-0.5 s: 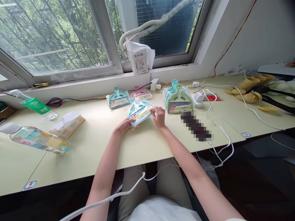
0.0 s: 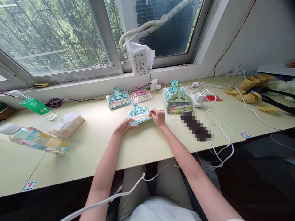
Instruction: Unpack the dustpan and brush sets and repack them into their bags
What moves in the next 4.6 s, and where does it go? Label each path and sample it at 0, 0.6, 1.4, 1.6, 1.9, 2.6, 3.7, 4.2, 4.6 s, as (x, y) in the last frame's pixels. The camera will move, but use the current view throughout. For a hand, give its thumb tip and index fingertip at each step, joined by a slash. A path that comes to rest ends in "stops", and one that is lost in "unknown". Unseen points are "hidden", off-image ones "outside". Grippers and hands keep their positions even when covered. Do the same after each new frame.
teal dustpan and brush set in bag: (140, 115) (142, 110) (135, 105) (144, 100) (153, 95) (153, 98) stops
left hand: (134, 119)/(136, 116) (135, 118)/(134, 110) (133, 110)/(130, 109) (141, 106)/(139, 105) (150, 100)/(148, 98) (140, 99)/(137, 96) unknown
right hand: (150, 111)/(149, 113) (151, 111)/(152, 105) (161, 107)/(162, 102) (165, 106)/(163, 102) (163, 106)/(159, 105) (157, 110)/(151, 110) (148, 112)/(149, 104) (149, 111)/(149, 104) (149, 111)/(149, 106)

